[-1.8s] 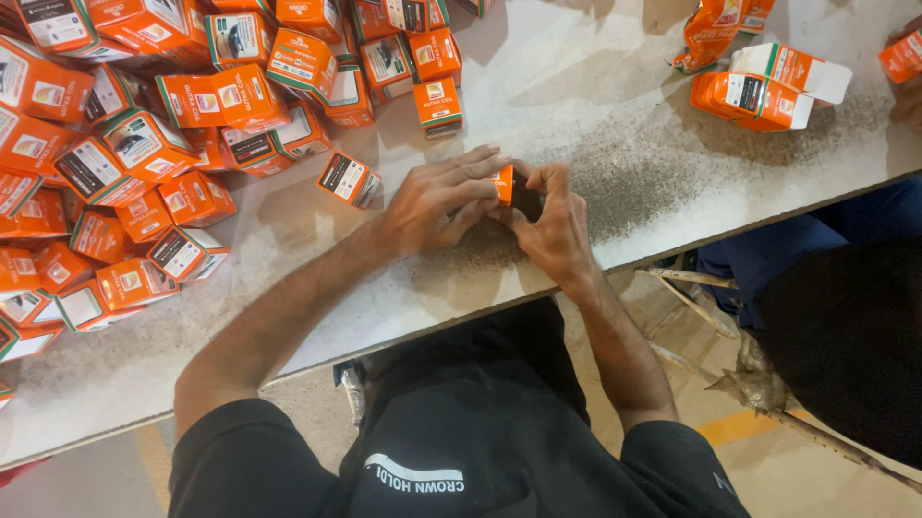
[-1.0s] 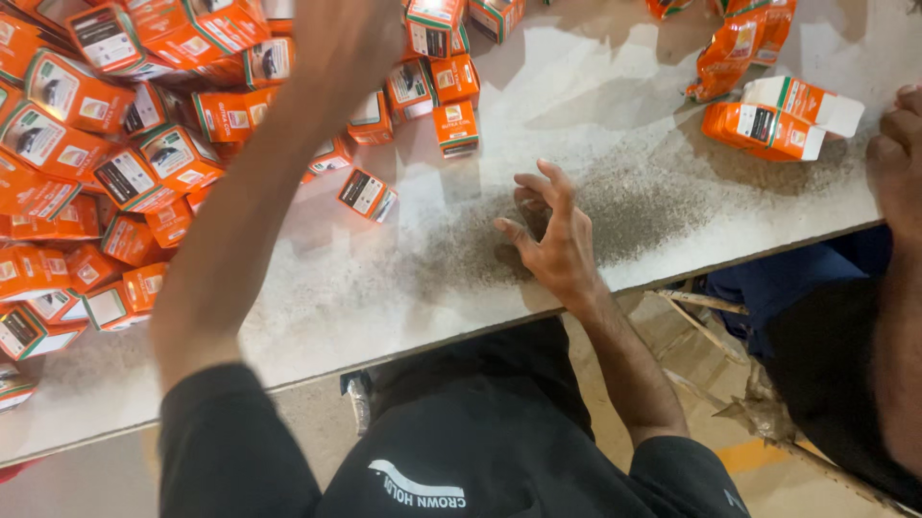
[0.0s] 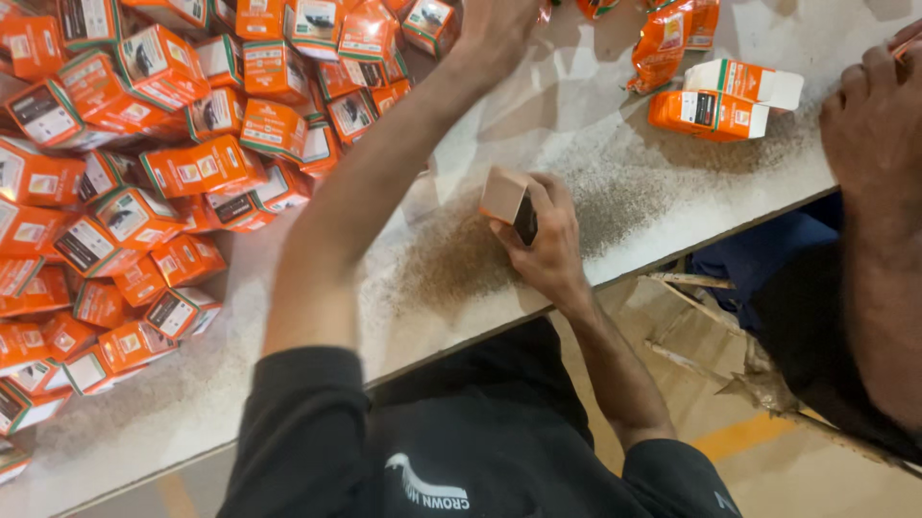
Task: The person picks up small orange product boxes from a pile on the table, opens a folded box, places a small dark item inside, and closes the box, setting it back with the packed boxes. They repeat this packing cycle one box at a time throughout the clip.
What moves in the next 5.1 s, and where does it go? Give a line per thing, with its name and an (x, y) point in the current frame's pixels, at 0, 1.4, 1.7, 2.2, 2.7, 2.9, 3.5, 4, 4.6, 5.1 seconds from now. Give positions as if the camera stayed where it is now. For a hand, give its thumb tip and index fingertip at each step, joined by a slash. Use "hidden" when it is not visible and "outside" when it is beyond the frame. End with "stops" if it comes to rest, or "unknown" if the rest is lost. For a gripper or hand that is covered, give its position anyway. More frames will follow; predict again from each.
small orange product box: (510, 206) (466, 220) (473, 218) (478, 224) (476, 223) (478, 227) hidden hidden hidden hidden
small orange product box: hidden hidden hidden hidden hidden hidden hidden (525, 122) (536, 198) (487, 230)
orange plastic pouch with dark part: hidden hidden hidden hidden hidden hidden hidden hidden outside (479, 225)
left hand: (524, 32)/(537, 16) (462, 205)/(463, 196) (460, 214)/(463, 204) (472, 216)/(478, 200) (460, 244)/(471, 225) (447, 256)/(464, 238) (304, 74)/(288, 44) (518, 80)/(536, 60) (511, 69)/(539, 27) (468, 249)/(469, 252)
right hand: (494, 223)/(520, 176) (465, 248)/(488, 199) (467, 248)/(473, 207) (467, 249)/(475, 209) (469, 244)/(509, 217) (468, 243)/(507, 218) (456, 247)/(495, 174) (510, 186)/(574, 127) (526, 216)/(545, 174) (486, 251)/(480, 202)

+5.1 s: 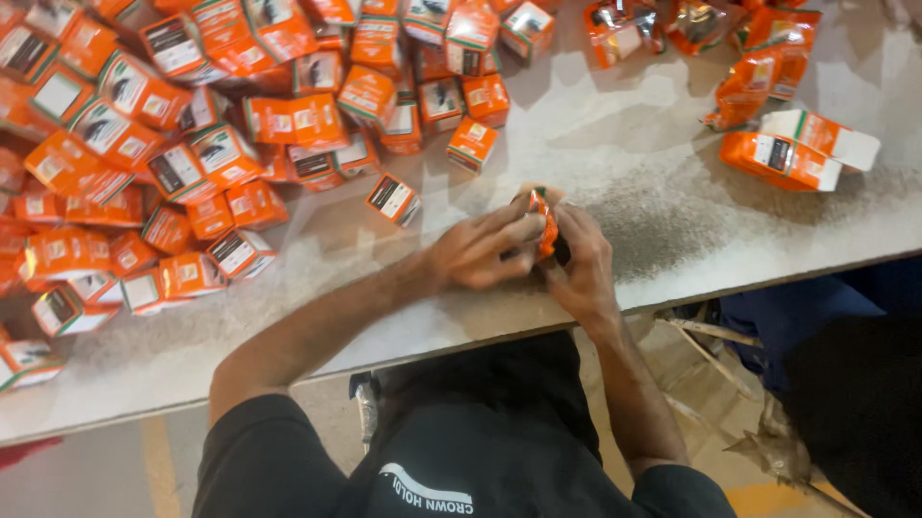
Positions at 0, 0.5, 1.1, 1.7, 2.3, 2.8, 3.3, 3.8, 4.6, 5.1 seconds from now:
small orange product box: (547, 230) (542, 222) (531, 221) (528, 228) (538, 230) (546, 234) (540, 230) (539, 226) (534, 235) hidden
left hand: (526, 245)/(529, 247) (526, 220)/(525, 198) (521, 212)/(531, 203) (516, 224)/(537, 206) (517, 247)/(531, 230) (514, 256)/(528, 238) (511, 252)/(527, 229) (498, 252)/(521, 229) (502, 256)/(514, 239) unknown
right hand: (541, 251)/(548, 201) (524, 245)/(539, 200) (532, 247)/(532, 205) (529, 247)/(540, 221) (527, 243)/(564, 224) (529, 241)/(565, 221) (526, 242)/(553, 202) (527, 245)/(550, 204) (527, 248)/(547, 197) (509, 243)/(556, 175)

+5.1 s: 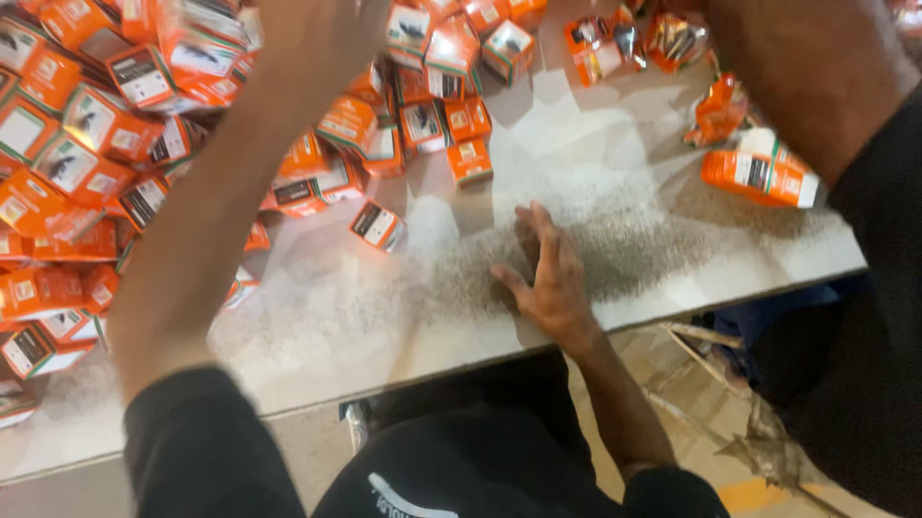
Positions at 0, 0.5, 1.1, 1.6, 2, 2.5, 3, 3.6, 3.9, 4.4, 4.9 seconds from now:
small orange product box: hidden hidden (552, 234) (546, 261) (543, 260) (535, 253) (523, 240) (528, 244) (526, 251) stops
orange plastic pouch with dark part: (602, 46) (602, 46) (630, 43) (536, 206) (533, 274) (533, 260) hidden hidden hidden hidden hidden
right hand: (496, 269)/(541, 203) (516, 246)/(572, 188) (538, 256)/(584, 210) (526, 278)/(555, 239) (520, 276)/(533, 229) (514, 275)/(536, 232) (513, 273)/(544, 234) (519, 266)/(535, 237) (517, 269)/(527, 247) (522, 265)/(553, 250) (521, 269)/(549, 238)

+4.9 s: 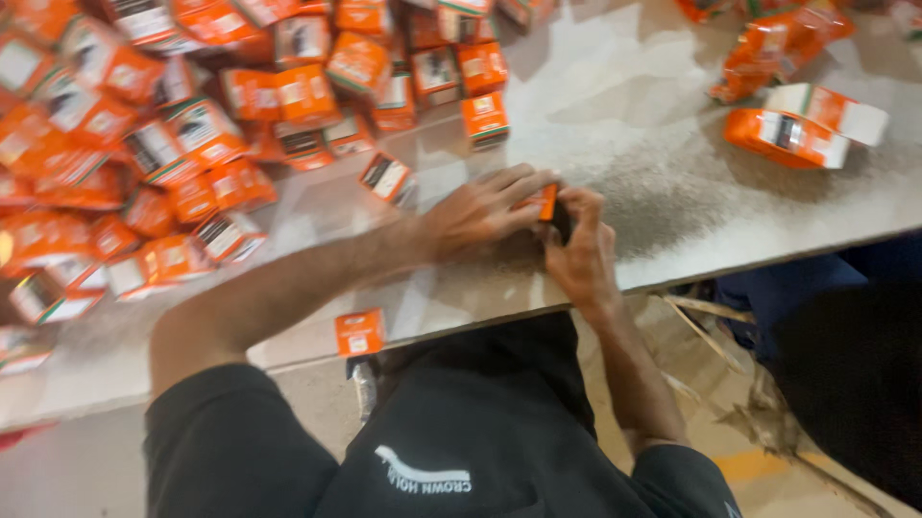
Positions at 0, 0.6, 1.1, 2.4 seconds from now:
small orange product box: (486, 119) (486, 119) (323, 95) hidden
left hand: (517, 231)/(532, 215) (418, 309)/(406, 261) (315, 168)/(291, 110) outside
right hand: (536, 225)/(567, 191) (503, 15)/outside (334, 28)/outside (349, 50)/outside

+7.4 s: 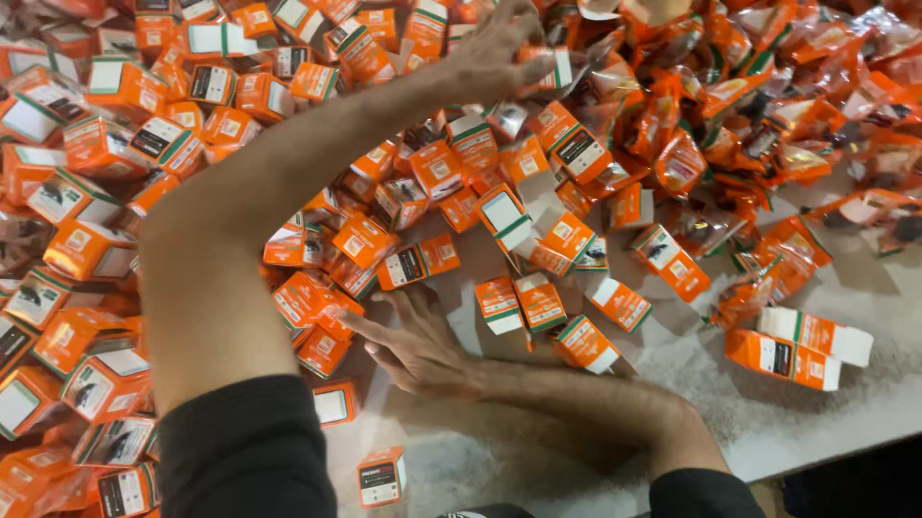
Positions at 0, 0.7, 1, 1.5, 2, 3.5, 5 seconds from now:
small orange product box: hidden hidden hidden (686, 385) (680, 449) (557, 472) (551, 467)
orange plastic pouch with dark part: hidden hidden hidden hidden (665, 317) (549, 486) hidden
left hand: (554, 65)/(540, 34) (566, 226)/(542, 207) (589, 383)/(623, 341) (647, 386)/(675, 370) (649, 330)/(669, 312) (536, 508)/(540, 486) (527, 487)/(543, 476)
right hand: (369, 350)/(341, 313) (543, 425)/(539, 420) (642, 312)/(628, 262) (661, 392)/(709, 349) (695, 485)/(694, 422) (535, 488)/(552, 454) (541, 471)/(573, 465)

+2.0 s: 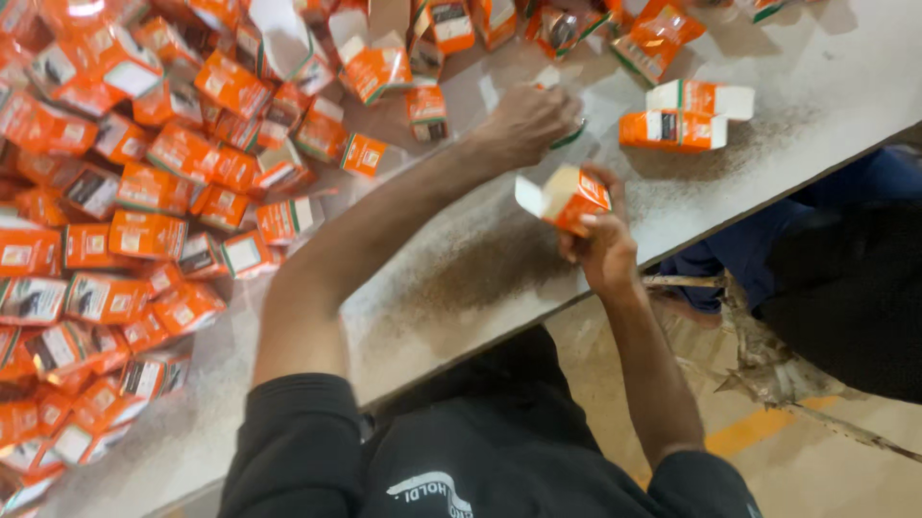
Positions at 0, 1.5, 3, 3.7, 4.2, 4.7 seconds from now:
small orange product box: (572, 200) (468, 251) (463, 249) (425, 237) hidden hidden
small orange product box: (426, 111) (426, 111) (426, 111) (426, 111) (434, 164) (519, 211)
orange plastic pouch with dark part: (562, 115) (453, 250) hidden hidden hidden hidden
left hand: (551, 134)/(564, 108) (448, 275)/(443, 249) (446, 272)/(451, 249) (412, 252)/(421, 233) (433, 198)/(433, 159) (560, 72)/(588, 50)
right hand: (586, 223)/(583, 176) (456, 277)/(457, 229) (462, 266)/(481, 240) (451, 265)/(479, 216) (463, 254)/(479, 203) (500, 232)/(526, 192)

